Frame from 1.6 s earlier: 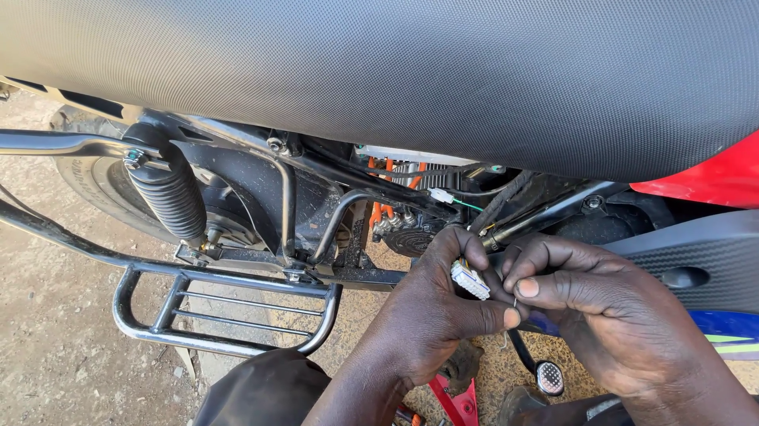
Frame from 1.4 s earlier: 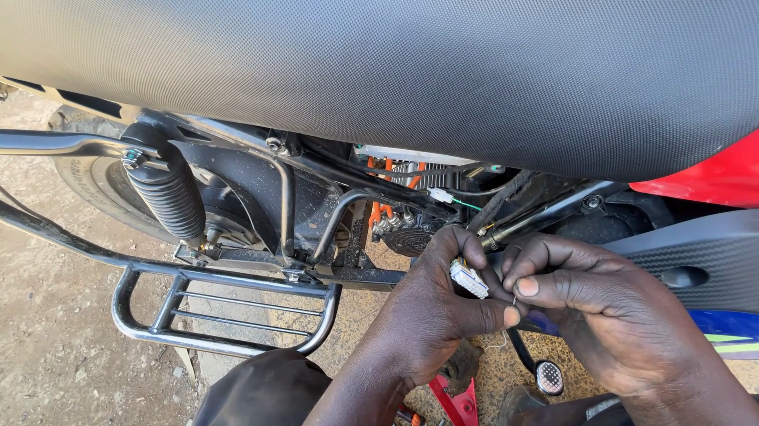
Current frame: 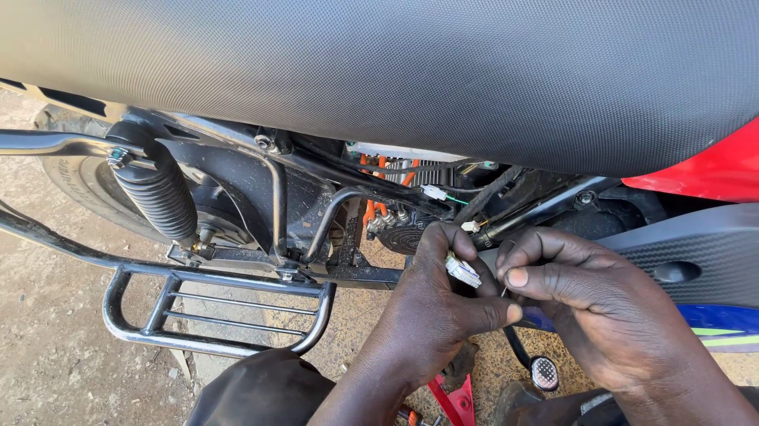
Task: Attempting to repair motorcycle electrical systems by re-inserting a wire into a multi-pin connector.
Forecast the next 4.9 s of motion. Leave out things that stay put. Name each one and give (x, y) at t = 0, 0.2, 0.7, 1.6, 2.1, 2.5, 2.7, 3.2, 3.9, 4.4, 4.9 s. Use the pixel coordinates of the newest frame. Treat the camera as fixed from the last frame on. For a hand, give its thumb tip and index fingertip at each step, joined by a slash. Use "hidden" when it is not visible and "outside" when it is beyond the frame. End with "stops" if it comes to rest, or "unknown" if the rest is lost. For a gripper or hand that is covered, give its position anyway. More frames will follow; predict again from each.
white multi-pin connector: (463, 272) (459, 273) (402, 227) (429, 248) (439, 236) (470, 263) (467, 261) (470, 262) (478, 269) stops
short thin wire: (503, 292) (507, 294) (530, 285) (581, 267) (550, 241) (554, 248) (545, 253) (547, 252) (536, 257) (534, 258) (517, 265)
left hand: (517, 309)/(470, 260) (509, 305)/(469, 261) (439, 254)/(426, 191) (467, 254)/(450, 216) (473, 245)/(455, 188) (508, 271)/(490, 263) (504, 266)/(486, 259) (507, 269)/(488, 262) (516, 276)/(495, 267) (515, 278)/(495, 267) (500, 284)/(498, 261)
right hand: (514, 277)/(514, 277) (514, 272)/(514, 274) (583, 304)/(579, 332) (565, 278)/(527, 222) (544, 271)/(522, 245) (542, 269)/(528, 242) (534, 273)/(518, 248) (534, 276)/(516, 251) (521, 277)/(509, 253) (517, 276)/(503, 254) (501, 278)/(491, 257)

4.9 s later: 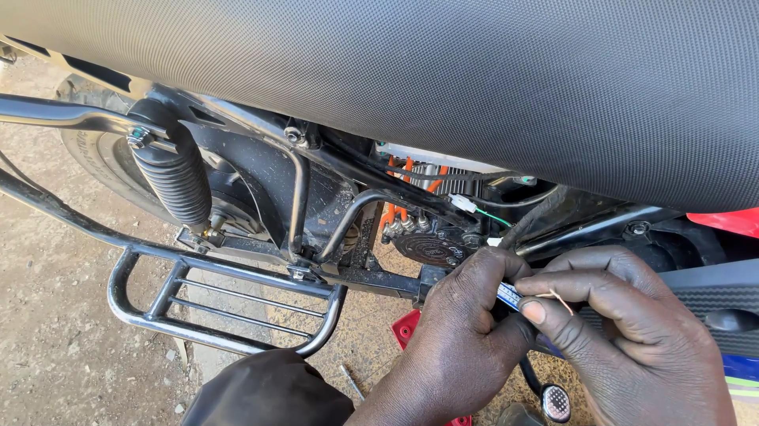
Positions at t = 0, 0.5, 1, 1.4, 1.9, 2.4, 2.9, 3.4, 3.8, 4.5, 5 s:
white multi-pin connector: (510, 296) (518, 291) (519, 289) (521, 292) (512, 293) (498, 288) (508, 295) (495, 286) (490, 282) (478, 281) (488, 292)
short thin wire: (550, 295) (572, 282) (580, 287) (577, 290) (577, 290) (544, 283) (556, 284) (537, 272) (536, 280) (522, 270) (527, 284)
left hand: (530, 314)/(529, 288) (525, 317)/(528, 280) (526, 311)/(526, 280) (527, 313)/(525, 280) (530, 304)/(526, 294) (506, 296)/(521, 290) (514, 303)/(534, 285) (493, 297)/(519, 270) (490, 292)/(515, 268) (467, 290)/(496, 257) (478, 296)/(510, 268)
right hand: (531, 307)/(522, 282) (550, 300)/(537, 282) (557, 296)/(547, 277) (557, 297)/(546, 285) (557, 301)/(546, 284) (562, 288)/(555, 271) (599, 268)/(580, 278) (586, 283)/(587, 234) (576, 287)/(568, 293) (594, 275)/(546, 267) (555, 291)/(548, 277)

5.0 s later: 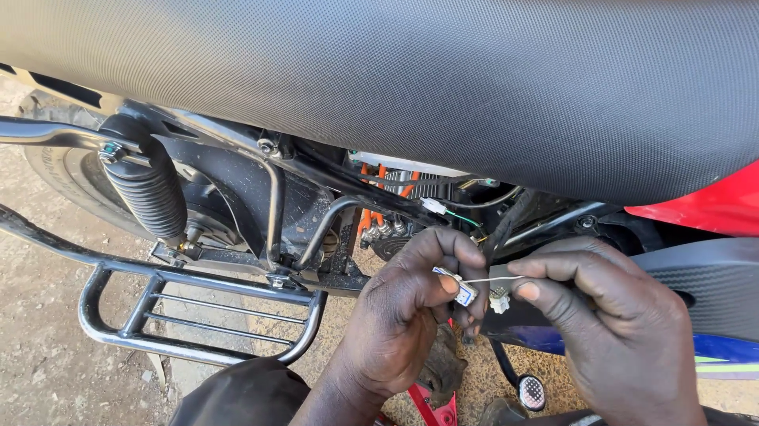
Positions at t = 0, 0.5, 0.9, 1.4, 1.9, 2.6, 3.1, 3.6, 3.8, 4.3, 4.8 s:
white multi-pin connector: (459, 288) (469, 288) (472, 285) (478, 291) (478, 292) (483, 296) stops
left hand: (450, 292)/(479, 264) (464, 288)/(485, 266) (469, 290)/(486, 267) (473, 291)/(491, 269) (473, 293)/(491, 275) (474, 293)/(492, 275) (478, 291)/(493, 275) stops
right hand: (521, 284)/(514, 271) (528, 287)/(517, 250) (522, 308)/(511, 284) (532, 300)/(518, 271) (506, 294)/(494, 277) (506, 293)/(494, 286) stops

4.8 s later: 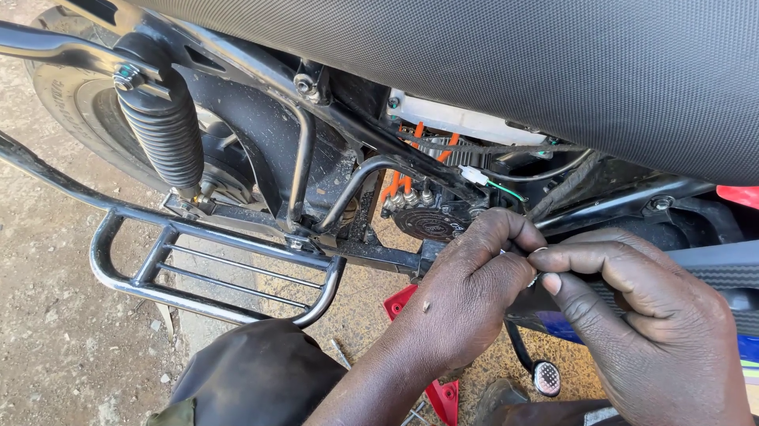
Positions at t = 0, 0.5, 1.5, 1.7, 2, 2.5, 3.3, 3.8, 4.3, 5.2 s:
right hand: (552, 277)/(536, 263) (564, 276)/(559, 268) (555, 278)/(539, 272) (556, 280)/(540, 274) (563, 279)/(570, 260) (553, 274)/(555, 264) (553, 273)/(560, 261) (550, 275)/(551, 256) (548, 272)/(539, 266) (554, 268)/(566, 254)

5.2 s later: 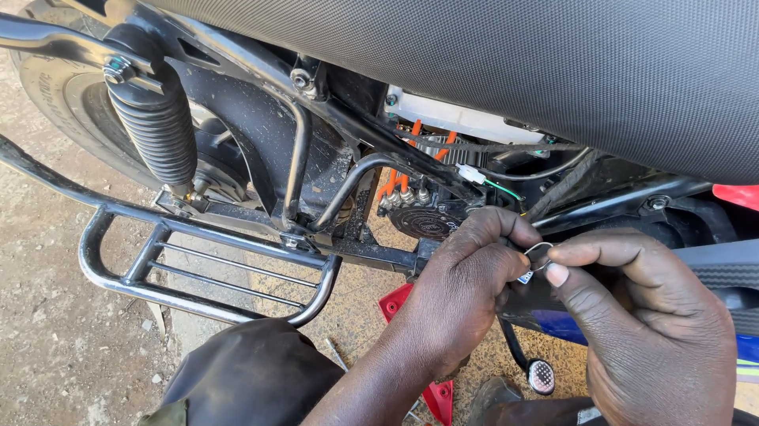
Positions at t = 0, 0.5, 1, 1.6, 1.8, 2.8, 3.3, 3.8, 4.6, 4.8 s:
white multi-pin connector: (523, 276) (527, 277) (527, 278) (528, 278) (529, 276) (540, 261) (530, 267) (536, 275) (535, 281) (534, 281)
short thin wire: (542, 246) (537, 249) (533, 253) (530, 258) (539, 248) (545, 235) (537, 241) (543, 248) (559, 255) (558, 255)
left hand: (522, 267)/(537, 249) (524, 270)/(539, 252) (523, 268)/(535, 248) (524, 271)/(539, 254) (521, 268)/(538, 245) (527, 255)/(524, 237) (522, 256)/(520, 257) (528, 263)/(524, 269) stops
right hand: (550, 266)/(563, 252) (547, 270)/(549, 256) (547, 272)/(544, 248) (543, 268)/(536, 258) (543, 270)/(540, 241) (547, 273)/(552, 217) (530, 282)/(545, 215) (554, 273)/(549, 267) (575, 274)/(566, 270) (571, 275)/(562, 275)

